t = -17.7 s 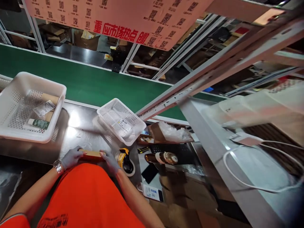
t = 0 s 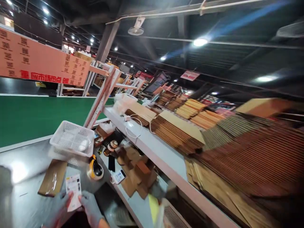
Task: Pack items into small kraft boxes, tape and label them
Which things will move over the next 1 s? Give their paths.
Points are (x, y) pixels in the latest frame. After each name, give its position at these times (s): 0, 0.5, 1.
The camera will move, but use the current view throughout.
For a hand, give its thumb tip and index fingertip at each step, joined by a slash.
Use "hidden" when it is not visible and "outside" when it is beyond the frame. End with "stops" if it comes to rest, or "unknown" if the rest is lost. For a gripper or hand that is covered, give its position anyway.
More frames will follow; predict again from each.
white printed label: (74, 192) (85, 186) (105, 202)
left hand: (74, 191)/(74, 196) (92, 194)/(89, 192) (114, 211)/(108, 209)
right hand: (76, 196)/(76, 203) (98, 196)/(93, 198) (124, 220)/(116, 219)

